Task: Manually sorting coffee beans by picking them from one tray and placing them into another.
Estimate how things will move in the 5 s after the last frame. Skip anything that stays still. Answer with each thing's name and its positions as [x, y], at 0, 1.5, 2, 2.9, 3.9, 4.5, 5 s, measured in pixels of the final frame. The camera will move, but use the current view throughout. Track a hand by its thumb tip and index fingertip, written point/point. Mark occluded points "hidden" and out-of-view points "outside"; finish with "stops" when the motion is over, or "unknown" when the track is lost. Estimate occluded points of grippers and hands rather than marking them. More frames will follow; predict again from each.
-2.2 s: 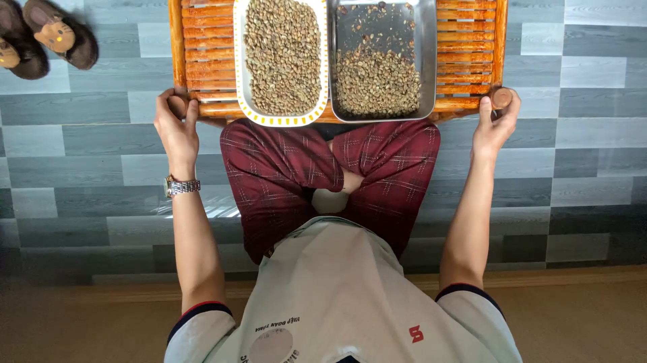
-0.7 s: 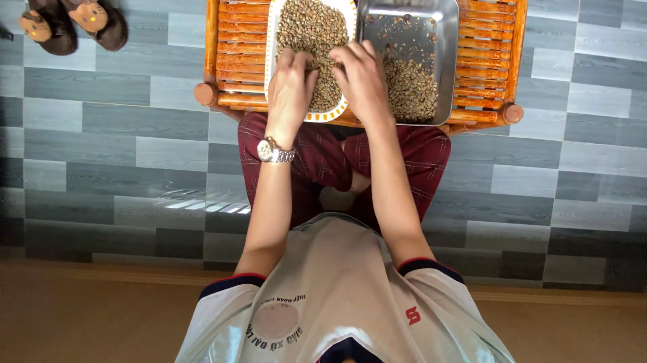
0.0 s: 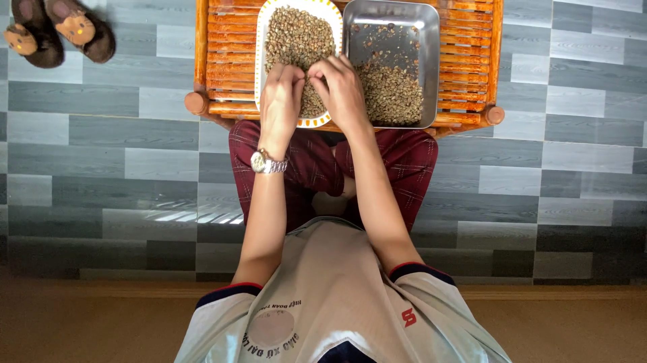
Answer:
left hand: [299, 81]/[300, 77] [294, 124]/[304, 133] [295, 128]/[304, 137] [294, 128]/[301, 139] [295, 143]/[297, 148] [284, 100]/[283, 90] [283, 96]/[284, 93]
right hand: [310, 79]/[313, 74] [375, 129]/[376, 126] [372, 131]/[371, 128] [371, 130]/[371, 128] [365, 136]/[370, 123] [305, 99]/[303, 88] [302, 98]/[303, 95]

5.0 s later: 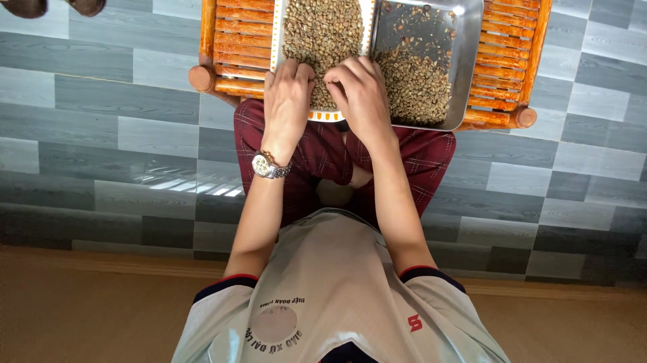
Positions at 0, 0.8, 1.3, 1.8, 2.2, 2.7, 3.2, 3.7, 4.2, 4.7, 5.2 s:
left hand: [305, 80]/[307, 76] [364, 95]/[365, 90] [421, 87]/[426, 82] [320, 90]/[320, 79] [321, 88]/[323, 73] [309, 85]/[315, 78] [317, 83]/[316, 79] [320, 86]/[322, 82] [380, 84]/[386, 87] [389, 82]/[388, 79] [317, 96]/[308, 82]
right hand: [327, 84]/[330, 82] [390, 90]/[392, 85] [450, 100]/[461, 92] [434, 100]/[441, 98] [384, 104]/[389, 101] [339, 98]/[344, 86] [332, 88]/[336, 83] [402, 83]/[399, 82] [437, 99]/[435, 95] [427, 105]/[433, 99] [344, 83]/[350, 58]

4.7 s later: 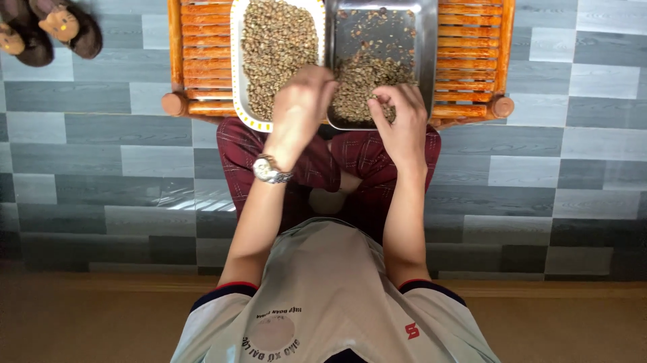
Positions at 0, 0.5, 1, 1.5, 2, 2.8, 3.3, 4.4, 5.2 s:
left hand: [330, 84]/[328, 81] [273, 105]/[261, 92] [272, 96]/[267, 76] [272, 94]/[266, 72] [272, 91]/[268, 74] [276, 91]/[275, 81] [359, 90]/[357, 88] [282, 87]/[277, 80] [258, 87]/[261, 81]
right hand: [371, 101]/[375, 95] [296, 90]/[297, 65] [289, 89]/[282, 74] [286, 87]/[280, 74] [283, 87]/[279, 76] [293, 88]/[288, 77] [393, 75]/[397, 66] [390, 83]/[383, 75] [359, 90]/[359, 82]

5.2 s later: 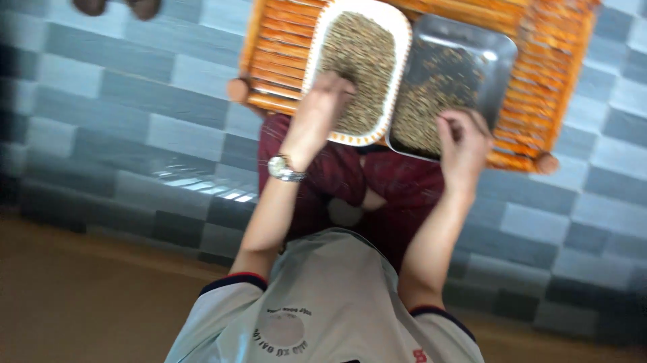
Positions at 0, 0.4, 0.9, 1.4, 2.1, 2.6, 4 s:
left hand: [346, 99]/[349, 94] [347, 82]/[352, 70] [351, 82]/[358, 78] [360, 91]/[355, 91] [358, 108]/[354, 106] [410, 115]/[407, 114] [342, 117]/[334, 98]
right hand: [439, 123]/[443, 117] [395, 103]/[398, 97] [380, 94]/[382, 81] [371, 92]/[369, 85] [375, 90]/[371, 87] [449, 107]/[443, 100] [349, 120]/[355, 91]

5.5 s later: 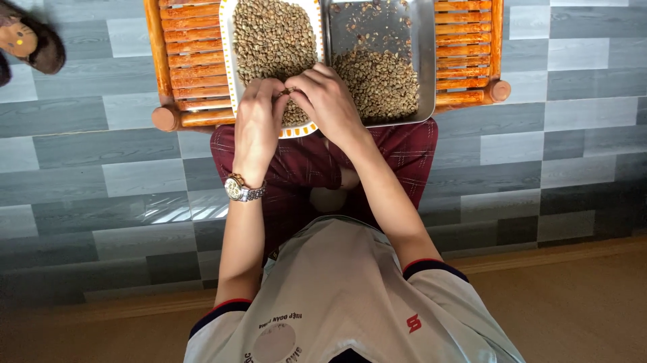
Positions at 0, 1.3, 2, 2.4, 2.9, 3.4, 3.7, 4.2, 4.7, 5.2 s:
green coffee bean: [287, 91] [413, 86] hidden hidden hidden hidden hidden hidden hidden hidden
green coffee bean: hidden hidden hidden hidden [271, 105] [269, 104] [272, 105] [335, 102] [382, 98] hidden
left hand: [284, 100]/[280, 88] [377, 97]/[386, 86] [265, 122]/[252, 109] [267, 113]/[259, 102] [260, 112]/[259, 105] [259, 110]/[257, 106] [262, 111]/[261, 106] [331, 106]/[326, 107] [380, 94]/[371, 108] [320, 106]/[317, 101]
right hand: [292, 95]/[290, 86] [418, 88]/[413, 80] [372, 96]/[373, 84] [291, 114]/[286, 99] [281, 108]/[277, 101] [280, 107]/[276, 100] [279, 106]/[276, 99] [345, 100]/[342, 93] [385, 100]/[386, 97] [376, 99]/[379, 98]

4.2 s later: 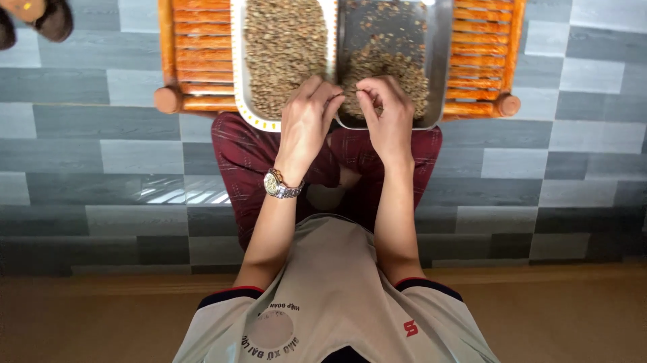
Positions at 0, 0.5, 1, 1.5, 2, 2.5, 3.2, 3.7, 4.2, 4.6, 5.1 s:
green coffee bean: [351, 93] [398, 94] hidden hidden hidden hidden hidden hidden hidden hidden hidden
green coffee bean: hidden hidden hidden hidden hidden hidden [273, 66] [287, 70] [374, 96] [398, 94] hidden
left hand: [346, 97]/[341, 97] [397, 89]/[386, 103] [335, 96]/[332, 91] [243, 70]/[246, 54] [256, 70]/[258, 53] [250, 66]/[254, 51] [268, 71]/[270, 63] [286, 69]/[289, 65] [372, 99]/[373, 98] [398, 91]/[390, 103] [390, 98]/[392, 85]
right hand: [360, 92]/[359, 85] [400, 96]/[402, 93] [392, 94]/[395, 93] [357, 94]/[363, 92] [352, 95]/[357, 93] [349, 99]/[351, 97] [351, 102]/[354, 99] [353, 104]/[355, 100] [371, 105]/[378, 96] [402, 95]/[402, 95] [411, 104]/[417, 101]

